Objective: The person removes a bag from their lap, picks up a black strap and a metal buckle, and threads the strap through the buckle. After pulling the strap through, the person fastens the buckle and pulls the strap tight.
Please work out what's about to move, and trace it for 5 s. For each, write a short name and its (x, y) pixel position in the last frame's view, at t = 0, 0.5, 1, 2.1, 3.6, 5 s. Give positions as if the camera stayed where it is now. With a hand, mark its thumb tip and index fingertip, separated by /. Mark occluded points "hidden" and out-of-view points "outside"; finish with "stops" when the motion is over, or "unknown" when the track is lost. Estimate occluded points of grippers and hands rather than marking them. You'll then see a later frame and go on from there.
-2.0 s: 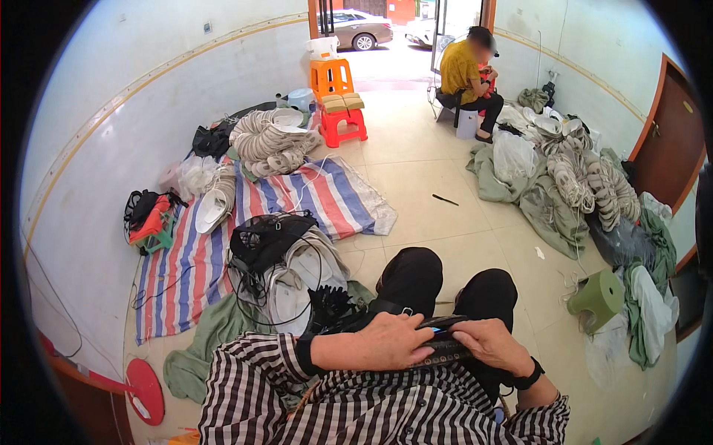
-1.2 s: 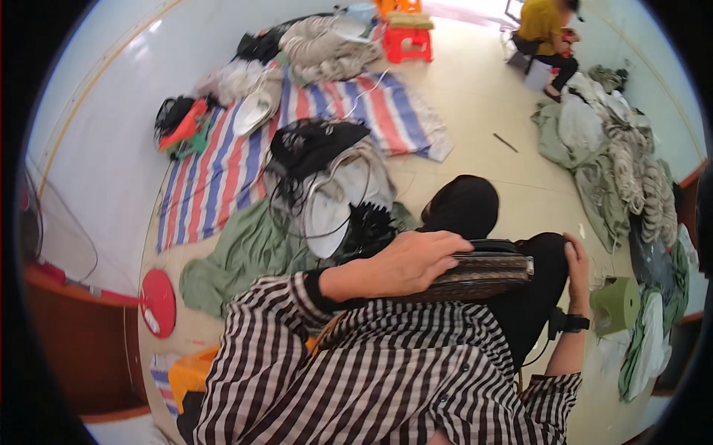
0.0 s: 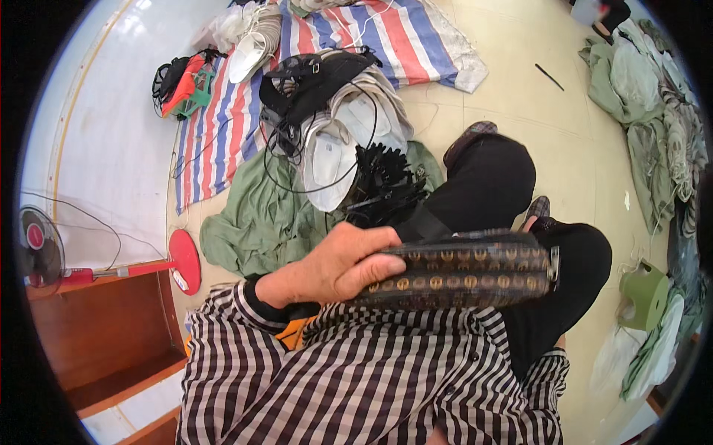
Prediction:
brown patterned shoulder bag: (451, 273) (366, 146) (456, 301) (508, 278) (506, 276) (156, 59)
left hand: (402, 267)/(396, 259) (223, 179)/(266, 163) (391, 350)/(409, 318) (402, 345)/(438, 314) (412, 336)/(440, 306) (88, 87)/(89, 72)
right hand: (593, 258)/(586, 251) (604, 266)/(597, 257) (563, 329)/(565, 319) (447, 368)/(452, 357) (470, 348)/(471, 346) (622, 245)/(623, 240)

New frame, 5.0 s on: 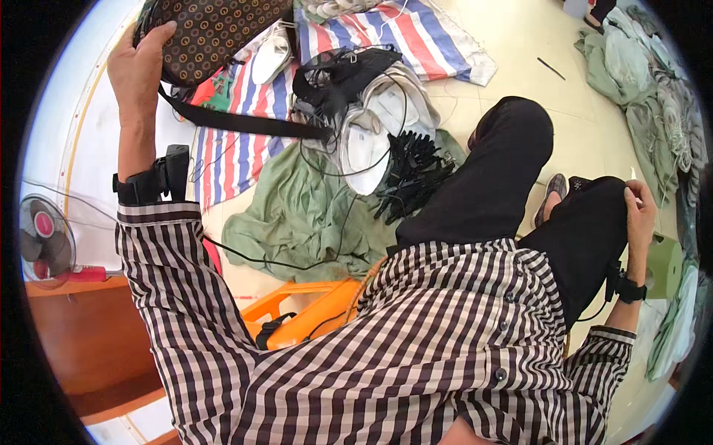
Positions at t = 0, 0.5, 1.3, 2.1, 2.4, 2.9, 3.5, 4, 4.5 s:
brown patterned shoulder bag: (217, 31) outside (410, 72) (425, 87) (427, 86) (424, 80) stops
left hand: (167, 24)/(163, 18) outside (404, 72)/(387, 72) (418, 88)/(402, 74) (420, 80)/(411, 67) (511, 46)/(515, 43) (499, 91)/(503, 92) (476, 123)/(479, 123) (476, 129)/(477, 131)
right hand: (629, 189)/(628, 185) (631, 211)/(629, 209) (625, 207)/(626, 199) (625, 222)/(626, 213) (625, 219)/(628, 211) (621, 215)/(623, 208) (607, 116)/(607, 116) (570, 109)/(570, 104) (563, 105)/(563, 102)

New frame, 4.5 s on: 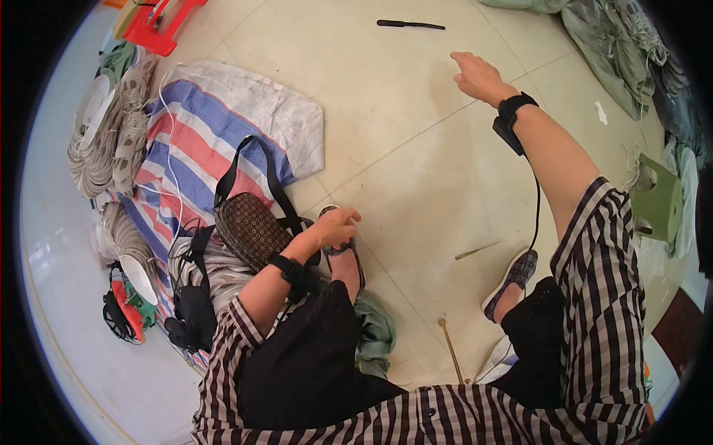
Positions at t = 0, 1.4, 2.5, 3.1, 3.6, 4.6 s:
short black strap: (410, 24) (405, 41) outside hidden outside outside
left hand: (352, 232)/(357, 220) (335, 236)/(343, 227) outside outside outside outside/(522, 444)
right hand: (460, 73)/(457, 62) (430, 51)/(429, 50) outside/(509, 439) outside outside outside

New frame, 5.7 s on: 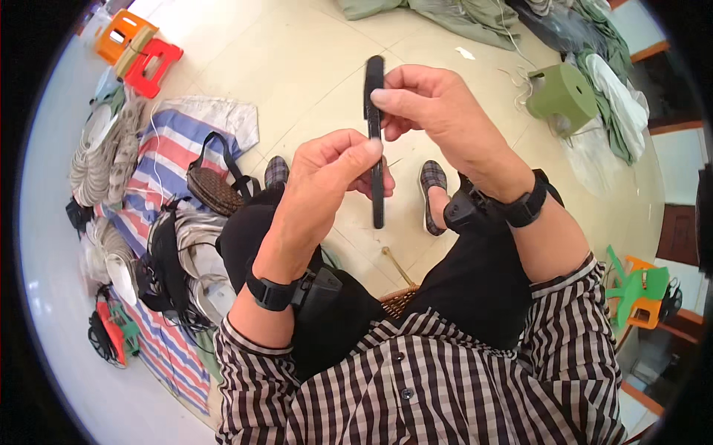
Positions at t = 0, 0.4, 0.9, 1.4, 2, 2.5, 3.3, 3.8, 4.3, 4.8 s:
short black strap: (374, 139) (385, 135) (390, 103) (311, 117) (337, 261) (325, 276) (276, 282) (285, 224) (286, 232) (277, 230)
left hand: (378, 141)/(388, 158) (392, 154)/(395, 161) (317, 124)/(326, 124) (300, 142)/(311, 143) (328, 272)/(335, 277) (331, 304)/(332, 295) (286, 284)/(288, 280) (290, 238)/(290, 239) (291, 243)/(288, 244) (283, 243)/(277, 241)
right hand: (377, 97)/(373, 103) (379, 95)/(376, 106) (383, 68)/(382, 83) (368, 22)/(362, 36) (598, 219)/(589, 222) (521, 287)/(515, 284) (601, 228)/(610, 189) (596, 242)/(607, 204) unknown

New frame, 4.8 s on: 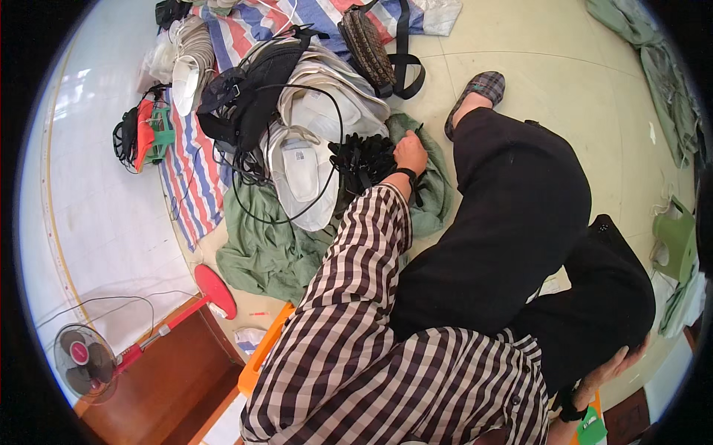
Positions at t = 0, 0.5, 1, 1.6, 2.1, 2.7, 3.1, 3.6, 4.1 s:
short black strap: (418, 130) (414, 126) (410, 124) (674, 354) (688, 251) (643, 178) (645, 191) stops
small metal buckle: hidden hidden (437, 142) (660, 368) (693, 272) (674, 197) (664, 203) (656, 217) (665, 222)
left hand: (417, 145)/(411, 139) (415, 138)/(410, 139) (432, 131)/(431, 137) (667, 368)/(663, 356) (700, 265)/(692, 255) (663, 186)/(657, 184) (661, 206)/(654, 204) (652, 207)/(647, 210) (655, 212)/(652, 205)
right hand: (628, 347)/(649, 334) (630, 345)/(648, 329) (628, 332)/(650, 316) unknown

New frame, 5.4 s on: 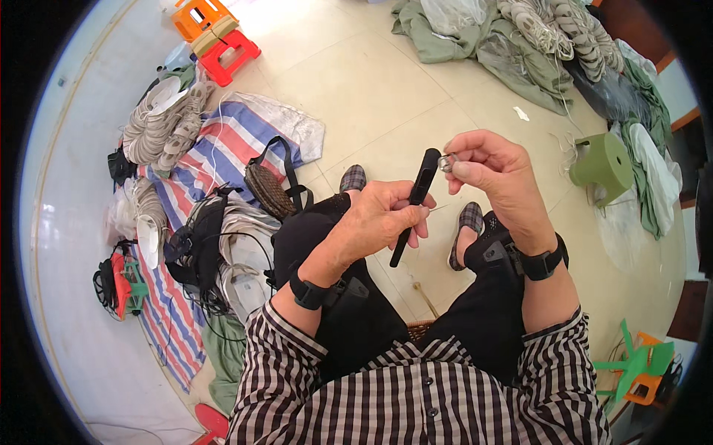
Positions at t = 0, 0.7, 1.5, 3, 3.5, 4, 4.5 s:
short black strap: (416, 202) (420, 222) (430, 207) (427, 205) (436, 186) (424, 202) (423, 204)
small metal buckle: (447, 162) (440, 191) (441, 191) (431, 198) (433, 187) (429, 203) (435, 204)
left hand: (428, 209)/(432, 207) (431, 226)/(440, 227) (428, 214)/(433, 223) (422, 204)/(425, 216) (402, 179)/(406, 179) (413, 204)/(414, 218) (413, 203)/(420, 221)
right hand: (459, 163)/(451, 150) (451, 189)/(438, 179) (452, 188)/(444, 173) (440, 201)/(431, 192) (435, 197)/(433, 182) (432, 208)/(431, 197) (437, 210)/(437, 197)

